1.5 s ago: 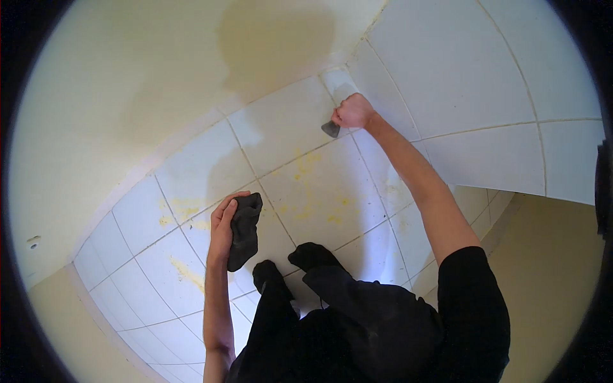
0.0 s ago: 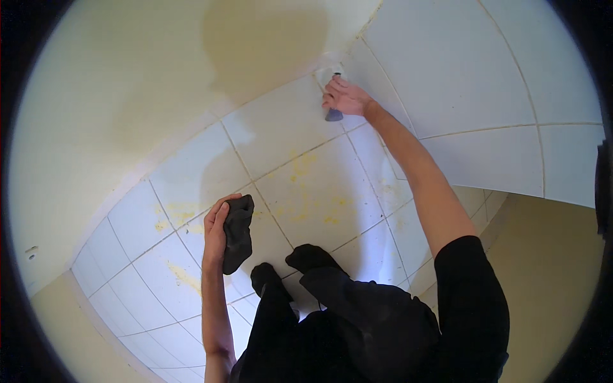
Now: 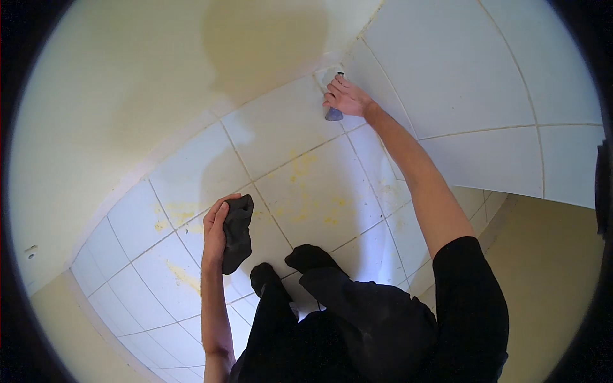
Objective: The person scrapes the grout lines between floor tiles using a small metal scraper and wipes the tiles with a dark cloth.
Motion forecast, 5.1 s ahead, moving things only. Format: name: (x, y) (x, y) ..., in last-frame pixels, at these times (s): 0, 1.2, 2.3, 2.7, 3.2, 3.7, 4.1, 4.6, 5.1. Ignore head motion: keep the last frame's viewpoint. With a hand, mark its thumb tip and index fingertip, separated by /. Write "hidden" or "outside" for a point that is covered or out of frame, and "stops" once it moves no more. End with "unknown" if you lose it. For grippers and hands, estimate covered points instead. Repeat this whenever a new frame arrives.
small metal scraper: (335, 103) (337, 114) (323, 109) (313, 109) (308, 116) (303, 122) (310, 110) stops
right hand: (327, 109)/(333, 103) (330, 116)/(336, 111) (322, 99)/(319, 99) (312, 106)/(308, 107) (308, 110)/(302, 111) (302, 116)/(300, 116) stops

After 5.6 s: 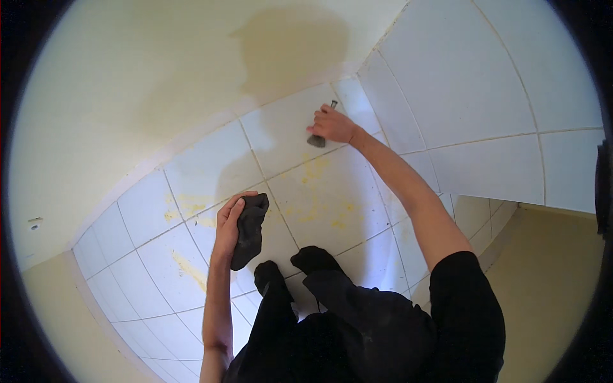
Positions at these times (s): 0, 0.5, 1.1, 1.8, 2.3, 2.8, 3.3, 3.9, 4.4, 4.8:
small metal scraper: (322, 130) (328, 129) (337, 126) (343, 131) (338, 121) (337, 121) (344, 123) (326, 205) (321, 209) (339, 202)
dark cloth: (250, 231) (249, 233) (248, 230) (248, 231) (249, 230) (247, 232) (252, 229) (295, 235) (252, 251) (253, 261)
left hand: (243, 199)/(256, 195) (242, 200)/(255, 196) (241, 199)/(253, 194) (240, 199)/(253, 195) (242, 198)/(255, 194) (238, 201)/(251, 197) (244, 197)/(257, 193) (305, 228)/(304, 192) (299, 237)/(295, 200) (256, 247)/(242, 260)
right hand: (318, 127)/(314, 127) (329, 124)/(323, 122) (335, 122)/(334, 121) (341, 127)/(337, 126) (332, 122)/(332, 122) (332, 125)/(326, 124) (336, 125)/(335, 123) (333, 201)/(336, 200) (332, 219)/(328, 211) (341, 209)/(340, 204)

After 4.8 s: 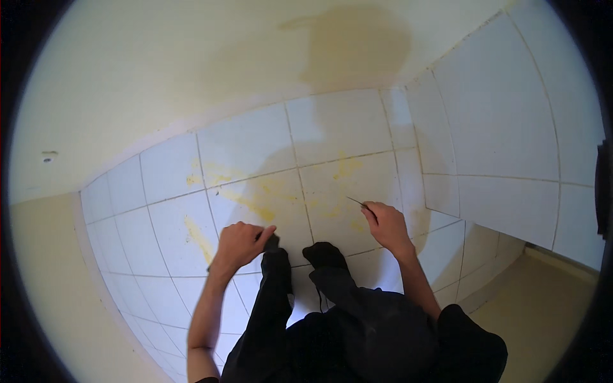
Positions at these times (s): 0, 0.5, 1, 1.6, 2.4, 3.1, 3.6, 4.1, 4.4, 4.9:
small metal scraper: (363, 205) (363, 211) (359, 194) (347, 197) (341, 195) (334, 233) (343, 206) (313, 230) (347, 215) (383, 234)
dark cloth: (266, 243) (132, 368) outside outside (178, 335) (262, 227) (262, 241) (285, 228) (260, 206) (322, 120)
left hand: (273, 230)/(255, 240) (165, 357)/(160, 348) outside outside (157, 322)/(168, 308) (269, 217)/(273, 201) (245, 217)/(259, 206) (276, 220)/(276, 202) (252, 188)/(247, 173) (338, 117)/(331, 100)
right hand: (363, 212)/(363, 207) (362, 217)/(363, 214) (360, 197)/(362, 195) (350, 200)/(350, 197) (350, 204)/(345, 192) (344, 241)/(335, 247) (349, 213)/(352, 216) (326, 236)/(320, 242) (356, 227)/(345, 226) (389, 248)/(380, 240)

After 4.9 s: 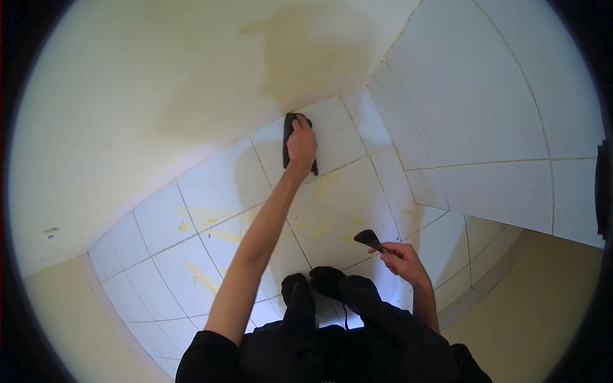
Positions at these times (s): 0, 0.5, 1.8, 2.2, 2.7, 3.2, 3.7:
small metal scraper: (374, 244) (385, 255) (377, 269) (373, 266) (373, 251) (375, 244) (331, 209)
dark cloth: (294, 140) (365, 150) (339, 117) (368, 204) (308, 156) (310, 206) (229, 259)
left hand: (309, 133)/(299, 117) (378, 135)/(381, 123) (351, 114)/(351, 100) (384, 196)/(394, 188) (321, 159)/(327, 141) (318, 210)/(324, 188) (212, 257)/(215, 234)
right hand: (382, 257)/(372, 250) (388, 268)/(380, 261) (381, 280)/(375, 274) (378, 277)/(371, 272) (377, 261)/(375, 259) (384, 254)/(372, 250) (346, 219)/(335, 207)

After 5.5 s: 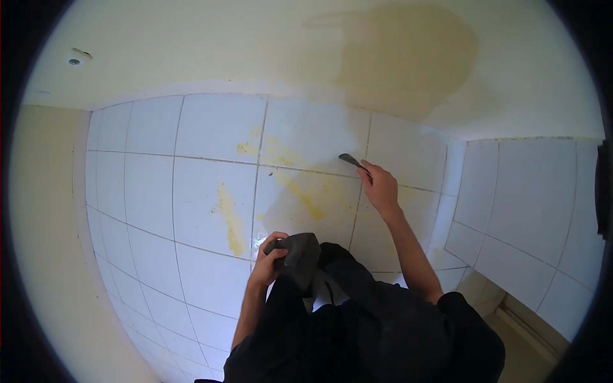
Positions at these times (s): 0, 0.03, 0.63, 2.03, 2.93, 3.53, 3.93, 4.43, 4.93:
small metal scraper: (357, 164) (356, 165) (325, 140) (323, 139) (321, 143) (320, 144) (316, 139) (319, 139) (323, 135)
dark cloth: (300, 259) (301, 259) (317, 277) (269, 212) (218, 121) (218, 122) (216, 123) (219, 121) (222, 118)
left hand: (281, 249)/(284, 237) (284, 249)/(287, 238) (322, 267)/(331, 270) (273, 201)/(283, 197) (225, 128)/(222, 111) stops
right hand: (362, 171)/(362, 162) (361, 169)/(362, 162) (327, 147)/(334, 152) (327, 154)/(330, 153) (321, 150)/(328, 159) (321, 153)/(323, 158) (316, 149)/(318, 154) (318, 145)/(323, 152) (318, 146)/(321, 150)

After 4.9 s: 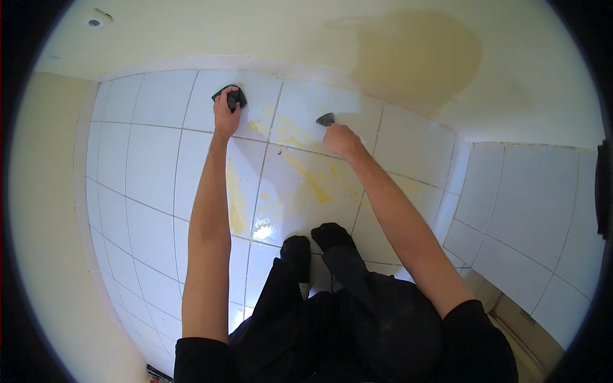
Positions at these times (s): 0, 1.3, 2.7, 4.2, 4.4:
small metal scraper: (330, 124) (323, 117) (315, 133) (318, 119) (316, 124)

